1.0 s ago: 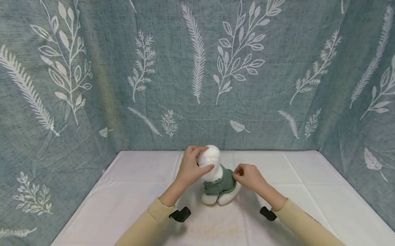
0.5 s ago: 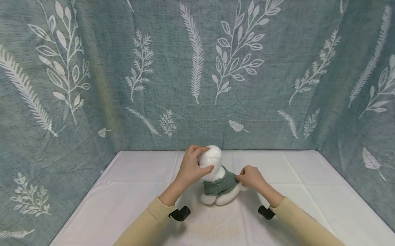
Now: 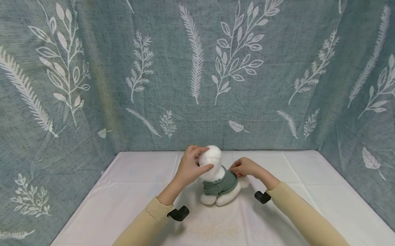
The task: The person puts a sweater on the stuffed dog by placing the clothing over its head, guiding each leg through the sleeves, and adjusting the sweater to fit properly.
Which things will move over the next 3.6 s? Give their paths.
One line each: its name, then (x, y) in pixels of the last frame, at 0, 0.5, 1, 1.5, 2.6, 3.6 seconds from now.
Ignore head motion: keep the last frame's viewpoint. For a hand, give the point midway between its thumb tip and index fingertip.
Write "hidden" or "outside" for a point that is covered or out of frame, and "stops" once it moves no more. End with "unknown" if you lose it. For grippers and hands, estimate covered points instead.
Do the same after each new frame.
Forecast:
green dog sweater: (222, 184) (222, 185) (222, 185) (222, 185) (213, 189) (223, 186)
left hand: (203, 155) (203, 156) (204, 156) (202, 153) (194, 150) (197, 161)
right hand: (221, 169) (219, 170) (216, 169) (217, 167) (204, 165) (220, 164)

